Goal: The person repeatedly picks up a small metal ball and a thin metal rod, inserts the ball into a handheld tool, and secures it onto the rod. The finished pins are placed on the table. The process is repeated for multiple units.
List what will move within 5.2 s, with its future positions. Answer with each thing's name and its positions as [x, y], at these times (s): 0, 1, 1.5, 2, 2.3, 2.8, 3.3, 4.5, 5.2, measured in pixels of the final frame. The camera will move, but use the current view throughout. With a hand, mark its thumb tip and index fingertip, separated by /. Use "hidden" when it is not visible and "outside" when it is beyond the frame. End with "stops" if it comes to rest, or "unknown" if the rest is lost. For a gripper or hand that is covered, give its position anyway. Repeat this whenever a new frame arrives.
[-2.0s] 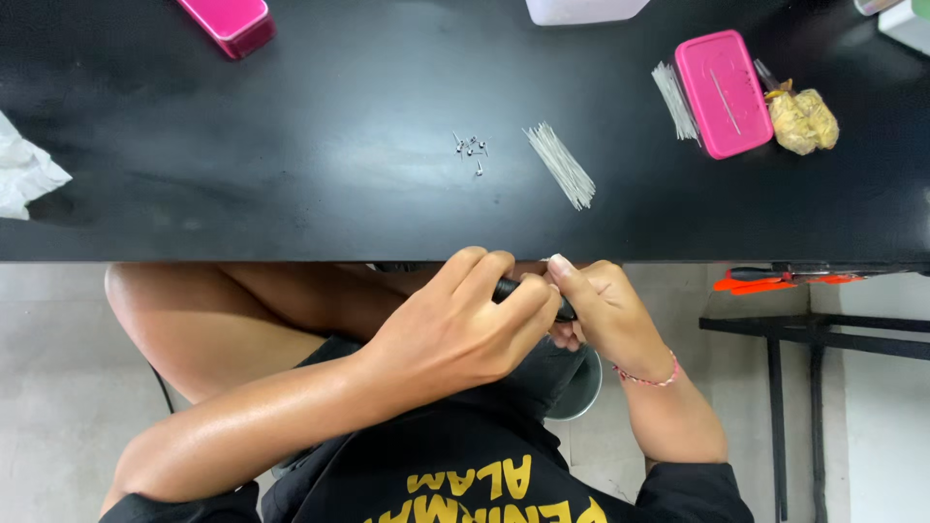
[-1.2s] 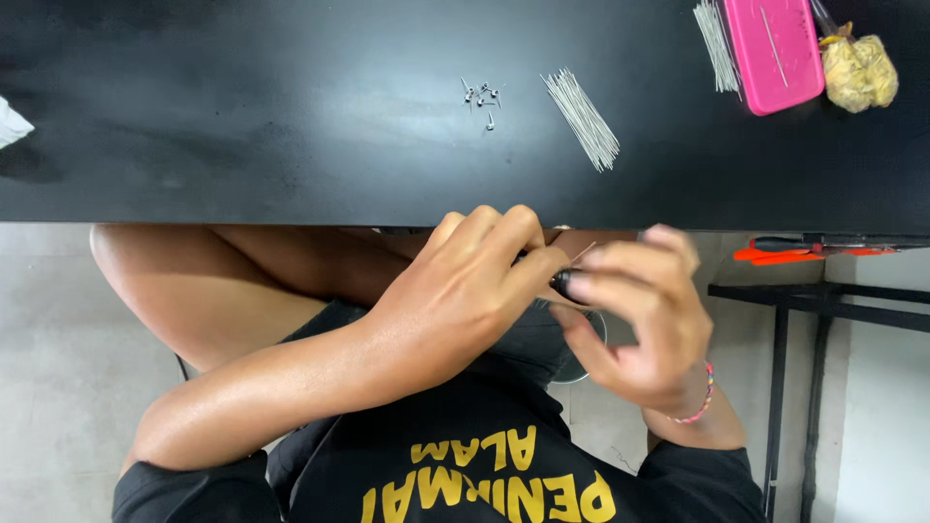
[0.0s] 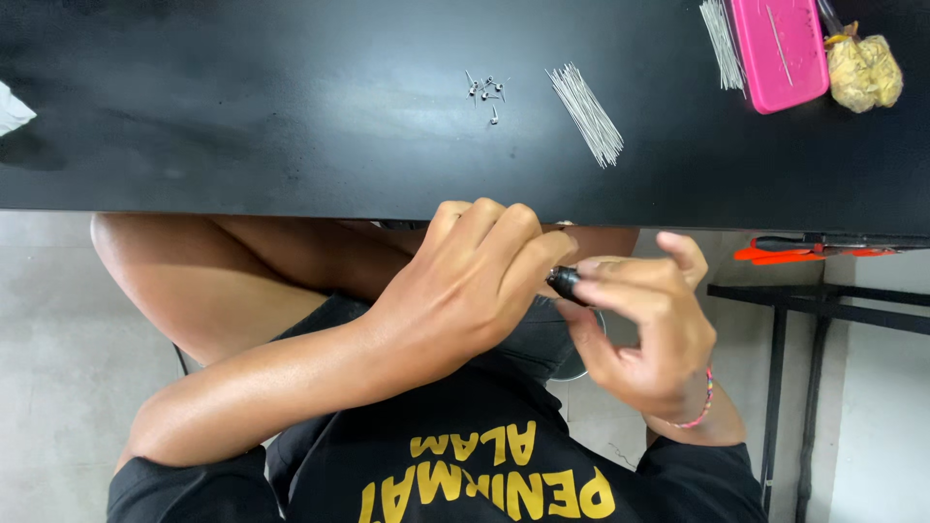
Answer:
black coiling tool with metal shaft: hidden [523, 261] [522, 265] [532, 270] [531, 268] [529, 264] [525, 275] [497, 98] [534, 292]
black winding cap: [568, 283] [574, 285] [584, 309] [590, 299] [583, 285] [602, 299] [611, 301] [614, 196] [610, 319]
left hand: [522, 244]/[558, 241] [523, 247]/[539, 260] [570, 264]/[546, 277] [541, 256]/[555, 265] [549, 263]/[534, 265] [540, 246]/[566, 250] [590, 372]/[584, 313] [527, 150]/[528, 80] [526, 267]/[534, 267]
right hand: [567, 291]/[582, 290] [572, 298]/[578, 296] [609, 284]/[576, 250] [600, 314]/[574, 245] [591, 288]/[617, 238] [581, 294]/[575, 237] [635, 254]/[558, 228] [574, 154]/[581, 179] [658, 290]/[640, 290]

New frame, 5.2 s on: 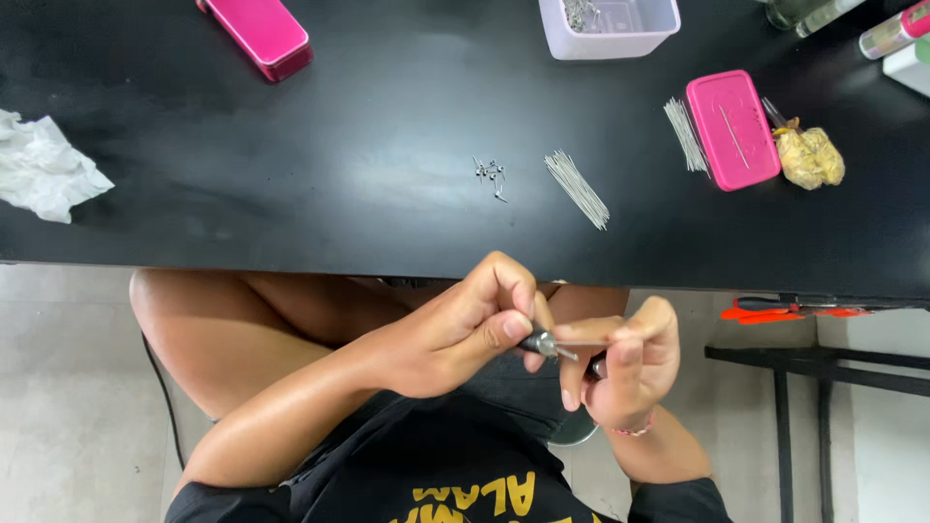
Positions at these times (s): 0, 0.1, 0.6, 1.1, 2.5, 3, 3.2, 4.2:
black coiling tool with metal shaft: [532, 340] [536, 350] [538, 338] [536, 300] [512, 296] [522, 299] hidden hidden
black winding cap: [597, 366] [599, 373] [601, 380] [605, 287] [582, 331] [572, 327] [572, 323] [564, 331]
thin metal wire: [581, 343] [583, 354] [587, 360] [587, 263] [564, 363] [577, 292] [555, 311] hidden
left hand: [524, 319]/[531, 319] [529, 328]/[533, 330] [544, 347]/[544, 338] [540, 308]/[567, 283] [553, 297]/[563, 292] [535, 296]/[545, 304] [547, 309]/[541, 314] [536, 303]/[545, 309]
right hand: [636, 340]/[622, 341] [633, 360]/[617, 353] [623, 379]/[614, 371] [608, 287]/[612, 266] [607, 321]/[553, 314] [556, 340]/[577, 316] [580, 324]/[593, 291] [563, 339]/[579, 342]

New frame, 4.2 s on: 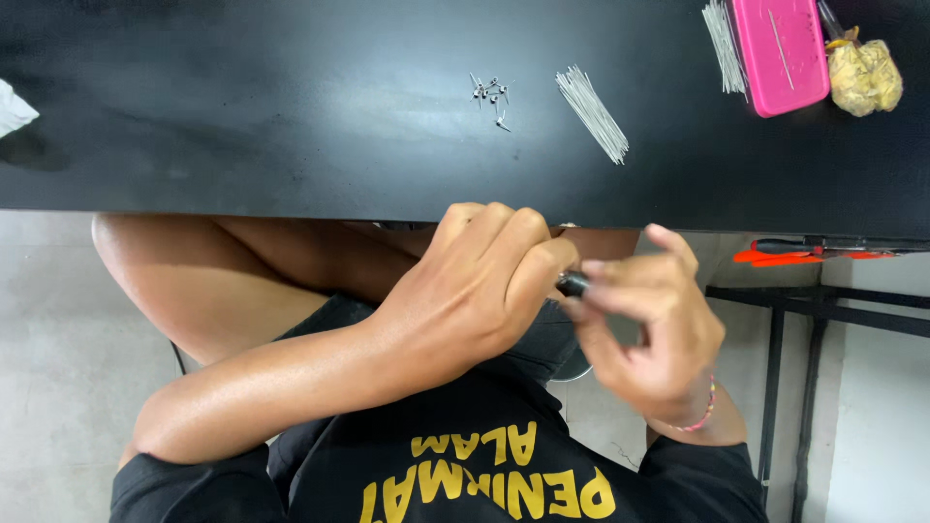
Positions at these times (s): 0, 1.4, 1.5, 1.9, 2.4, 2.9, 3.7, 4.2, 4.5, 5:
black coiling tool with metal shaft: hidden [526, 269] [526, 267] [533, 275] [534, 275] [534, 275] [500, 253] [483, 138] [474, 77] [535, 124]
black winding cap: [575, 285] [588, 314] [588, 312] [587, 308] [581, 295] [584, 299] [665, 255] [632, 162] [636, 166] [647, 242]
thin metal wire: hidden hidden hidden hidden hidden hidden [533, 252] [520, 125] [514, 58] [514, 58]
left hand: [545, 254]/[555, 261] [560, 258]/[554, 279] [575, 267]/[544, 283] [552, 267]/[543, 292] [576, 274]/[522, 291] [562, 273]/[579, 254] [504, 265]/[495, 250] [491, 115]/[462, 72] [487, 101]/[453, 67] [552, 172]/[543, 178]
right hand: [573, 293]/[593, 297] [614, 276]/[585, 241] [616, 293]/[579, 251] [617, 302]/[562, 235] [603, 295]/[627, 238] [588, 289]/[577, 219] [685, 255]/[712, 225] [599, 134]/[618, 122] [625, 120]/[624, 135] [609, 206]/[609, 212]

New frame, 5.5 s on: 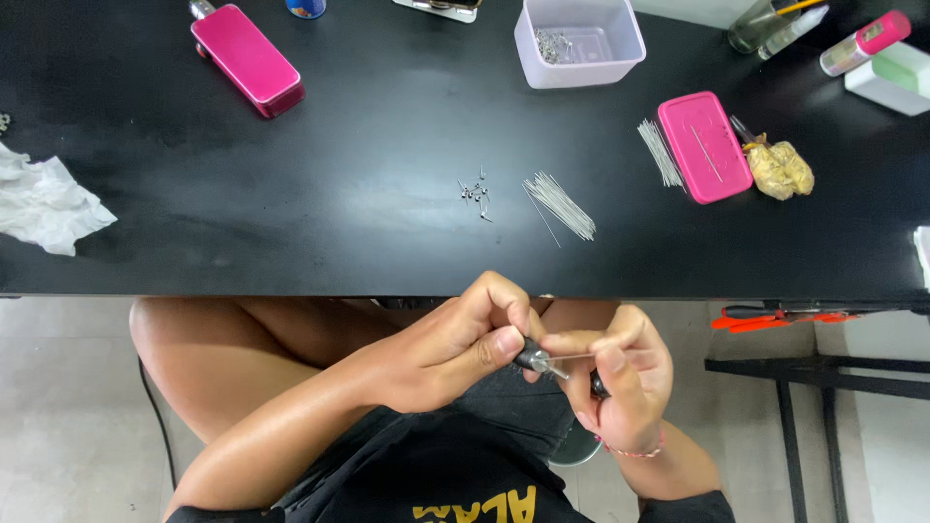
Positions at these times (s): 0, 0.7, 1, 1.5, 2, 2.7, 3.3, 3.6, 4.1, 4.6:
black coiling tool with metal shaft: [530, 356] [522, 359] [536, 359] [525, 329] [521, 325] [525, 332] [506, 317] [523, 317] [516, 320] [509, 324]
black winding cap: [599, 384] [595, 356] [593, 345] [590, 327] [590, 327] [568, 337] [566, 349] [560, 336] [552, 341] [566, 354]
thin metal wire: [573, 356] [559, 381] [554, 372] [566, 290] [556, 284] [547, 287] [534, 349] [528, 379] [568, 300] [524, 391]
left hand: [512, 337]/[517, 336] [529, 373]/[546, 357] [526, 365]/[561, 364] [537, 342]/[554, 323] [532, 338]/[544, 321] [538, 347]/[549, 320] [534, 311]/[528, 328] [529, 301]/[530, 309] [518, 312]/[540, 306] [522, 310]/[534, 324]
right hand: [613, 351]/[609, 363] [594, 398]/[589, 394] [594, 369]/[589, 380] [590, 335]/[598, 314] [614, 329]/[588, 316] [554, 350]/[589, 334] [560, 302]/[556, 358] [550, 341]/[563, 345] [554, 347]/[563, 344] [574, 354]/[555, 307]

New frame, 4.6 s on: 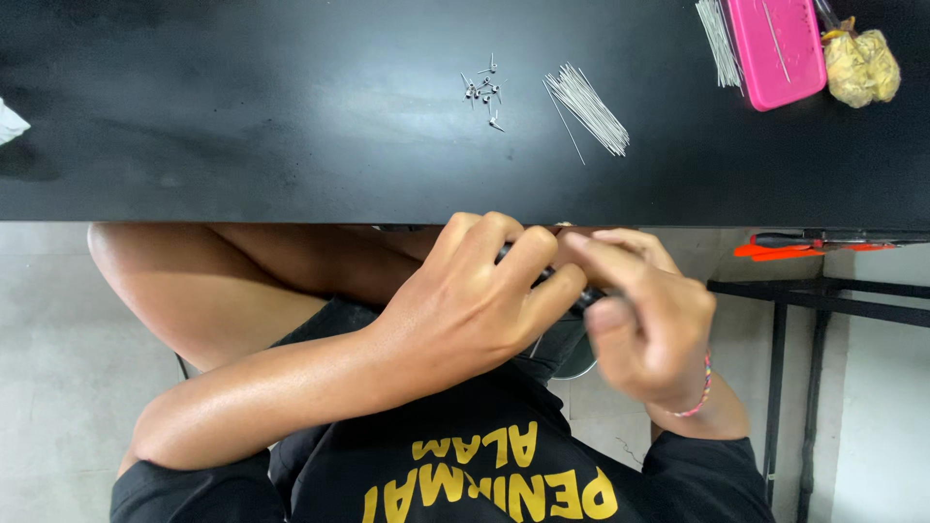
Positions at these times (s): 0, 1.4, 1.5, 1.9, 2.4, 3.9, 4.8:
black coiling tool with metal shaft: [523, 264] [530, 277] [525, 270] [504, 256] [535, 280] [503, 262] [460, 104]
black winding cap: [590, 301] [585, 306] [581, 296] [587, 307] [585, 317] [608, 307] [625, 154]
thin metal wire: [536, 344] hidden hidden hidden hidden hidden [520, 46]
left hand: [541, 248]/[554, 265] [552, 274]/[551, 261] [526, 253]/[561, 252] [544, 264]/[528, 296] [554, 265]/[555, 290] [586, 326]/[587, 285] [489, 121]/[444, 96]
right hand: [602, 302]/[580, 242] [610, 328]/[563, 239] [582, 317]/[581, 249] [623, 286]/[613, 225] [605, 291]/[550, 228] [626, 257]/[549, 241] [616, 125]/[616, 136]

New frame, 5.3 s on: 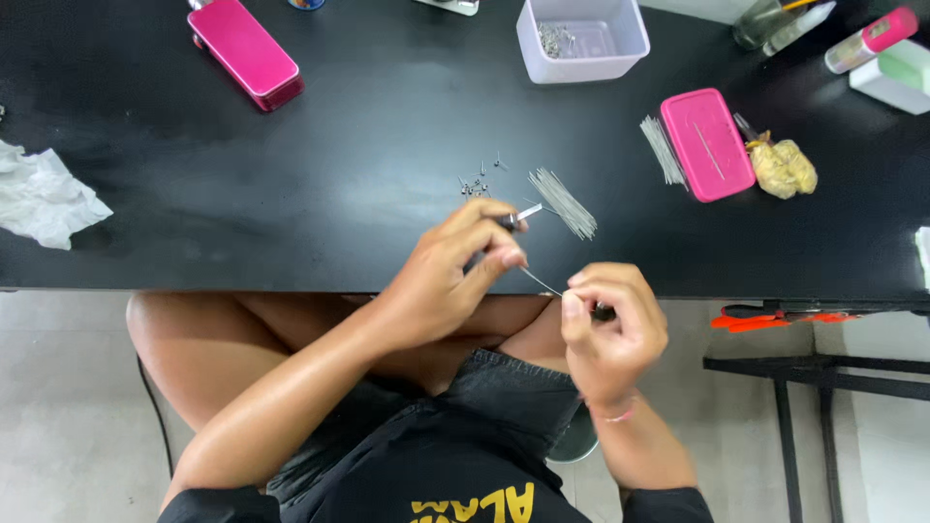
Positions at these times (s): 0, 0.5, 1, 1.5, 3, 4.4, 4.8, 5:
black coiling tool with metal shaft: [504, 224] [529, 350] [533, 358] [528, 351] [501, 308] [503, 319] [506, 322] hidden
black winding cap: [602, 311] hidden hidden hidden [563, 333] [564, 347] [562, 347] [551, 342]
thin metal wire: [542, 282] [567, 354] [568, 373] [539, 366] [552, 381] [524, 387] [558, 325] hidden
left hand: [518, 253]/[512, 265] [514, 331]/[516, 330] [520, 341]/[523, 342] [525, 356]/[563, 358] [535, 321]/[541, 298] [512, 307]/[522, 326] [514, 310]/[528, 312] [508, 310]/[532, 310]
right hand: [568, 286]/[570, 295] [591, 360]/[550, 332] [594, 392]/[595, 384] [587, 380]/[585, 372] [555, 285]/[561, 347] [554, 355]/[549, 312] [558, 359]/[559, 312] [549, 352]/[570, 352]

